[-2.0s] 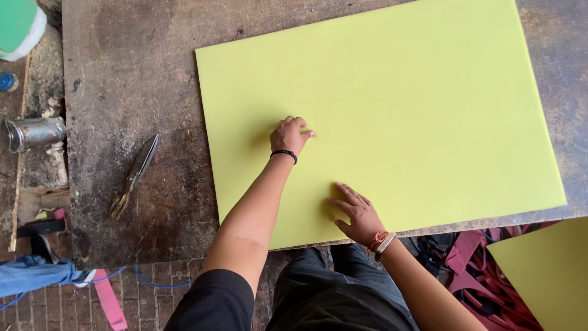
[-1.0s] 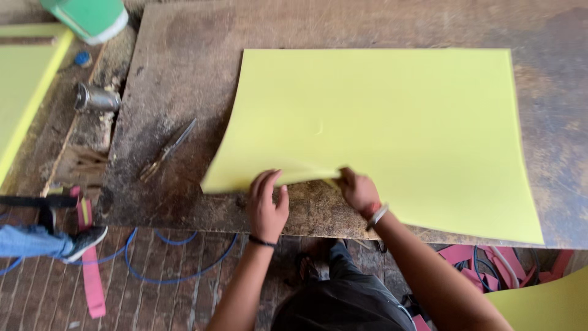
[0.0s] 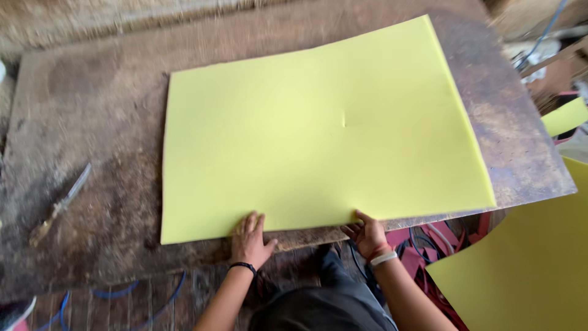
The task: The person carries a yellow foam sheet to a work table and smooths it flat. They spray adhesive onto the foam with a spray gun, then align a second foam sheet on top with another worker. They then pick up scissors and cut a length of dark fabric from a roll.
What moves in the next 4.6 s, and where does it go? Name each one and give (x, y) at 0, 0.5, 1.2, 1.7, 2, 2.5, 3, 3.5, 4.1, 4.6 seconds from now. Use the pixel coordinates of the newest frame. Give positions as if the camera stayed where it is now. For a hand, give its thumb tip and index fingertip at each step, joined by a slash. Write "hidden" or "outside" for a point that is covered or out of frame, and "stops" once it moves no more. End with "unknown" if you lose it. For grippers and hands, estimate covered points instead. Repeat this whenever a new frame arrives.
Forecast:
yellow rectangular foam sheet: (317, 143) (297, 152) (293, 170) stops
metal spray gun with blue hose: outside outside outside outside outside outside (47, 198) (333, 227) (383, 182) (377, 178)
left hand: (274, 239)/(261, 211) (255, 256)/(237, 242) (117, 280)/(117, 275) (2, 298)/(8, 292) outside outside (76, 267)/(88, 266) (243, 242)/(246, 233) (329, 167)/(332, 156) (332, 160)/(330, 159)
right hand: (356, 212)/(347, 213) (328, 190)/(326, 197) (133, 235)/(136, 234) (21, 204)/(35, 182) outside outside (17, 279)/(50, 227) (288, 252)/(319, 229) (345, 205)/(362, 192) (343, 194)/(356, 185)

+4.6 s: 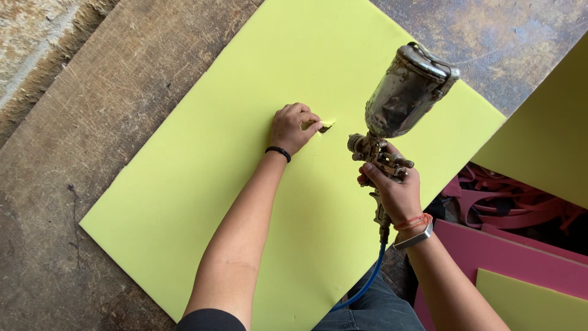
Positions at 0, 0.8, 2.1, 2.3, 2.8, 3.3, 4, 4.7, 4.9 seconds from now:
metal spray gun with blue hose: (395, 120) (405, 126) (365, 114) (364, 109) (381, 129) (386, 133) outside outside outside
left hand: (318, 125)/(316, 125) (315, 124)/(316, 123) (293, 143)/(304, 137) (293, 140)/(302, 137) (290, 128)/(290, 109) (279, 149)/(281, 131) outside outside outside
right hand: (366, 164)/(371, 142) (371, 168)/(378, 146) (345, 162)/(352, 136) (343, 159)/(350, 134) (361, 171)/(367, 147) (364, 177)/(364, 154) outside outside outside

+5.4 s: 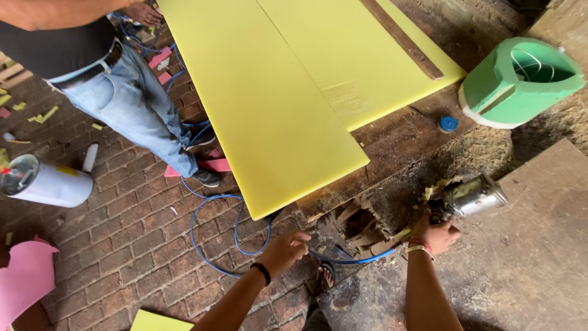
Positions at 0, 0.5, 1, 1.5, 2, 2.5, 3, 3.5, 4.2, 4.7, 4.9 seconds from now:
metal spray gun with blue hose: (464, 200) (426, 209) stops
large brass-handled scissors: outside outside outside outside outside outside outside outside outside outside (376, 259)
left hand: (304, 248)/(307, 242) (251, 255)/(254, 250) (159, 307)/(162, 298) outside outside outside (38, 287)/(48, 283) outside (271, 255)/(275, 256) (254, 251)/(261, 245) (207, 246)/(214, 240)
right hand: (427, 207)/(458, 216) (256, 251)/(244, 253) (170, 296)/(152, 303) outside outside outside (47, 265)/(39, 279) outside (398, 320)/(417, 329) (430, 298)/(425, 306) (352, 262)/(350, 271)

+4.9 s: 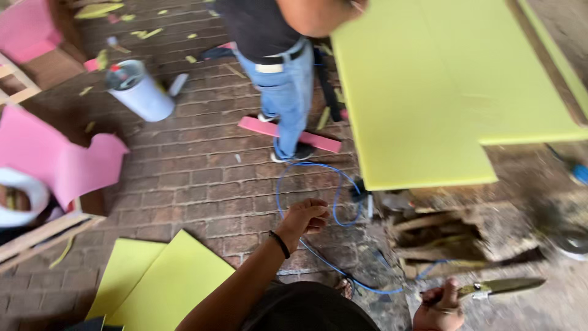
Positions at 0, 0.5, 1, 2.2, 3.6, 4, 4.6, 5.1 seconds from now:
large brass-handled scissors: (482, 290) (122, 186) (64, 163) (108, 9) outside outside outside outside
flat dark metal blade: (312, 54) (312, 54) (312, 54) (312, 54) (312, 54) (312, 54) (397, 66) (404, 25)
left hand: (321, 208)/(325, 206) (177, 194)/(183, 186) (116, 175)/(118, 178) (145, 36)/(144, 42) (267, 2)/(269, 5) outside (357, 17)/(356, 14) (401, 8)/(399, 7)
right hand: (450, 282)/(443, 289) (186, 221)/(195, 222) (147, 171)/(148, 172) (188, 45)/(192, 47) outside (329, 15)/(342, 16) (390, 89)/(397, 91) (380, 58)/(377, 59)

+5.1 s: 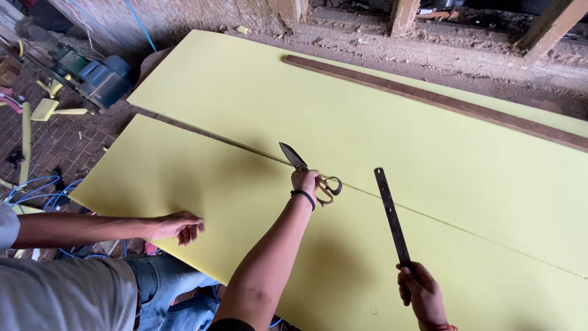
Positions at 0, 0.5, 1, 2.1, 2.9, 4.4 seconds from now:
large brass-handled scissors: (308, 172) (356, 142) stops
flat dark metal blade: (393, 223) (447, 251) outside outside outside (451, 267)
left hand: (317, 170)/(313, 170) (350, 227)/(346, 199) (343, 253)/(344, 224) (335, 256)/(338, 229) (347, 261)/(343, 227) (332, 228)/(331, 226)
right hand: (404, 270)/(397, 268) (441, 299)/(434, 304) outside outside outside outside/(412, 323)

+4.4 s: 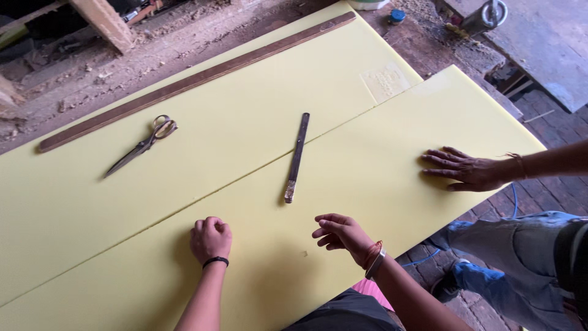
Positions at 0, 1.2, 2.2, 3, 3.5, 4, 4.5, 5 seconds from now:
large brass-handled scissors: (143, 145) (143, 145) (185, 179) stops
left hand: (221, 225)/(220, 225) (205, 159)/(187, 141) (214, 175)/(208, 153) (250, 209)/(232, 186) (246, 207)/(229, 184) (243, 210)/(226, 186) (263, 232)/(244, 206) (264, 284)/(243, 264)
right hand: (322, 219)/(315, 220) (301, 283)/(300, 283) (303, 273)/(301, 274) (297, 265)/(293, 266) (299, 246)/(293, 235) (382, 270)/(358, 246) outside/(455, 270) (371, 234)/(359, 235)

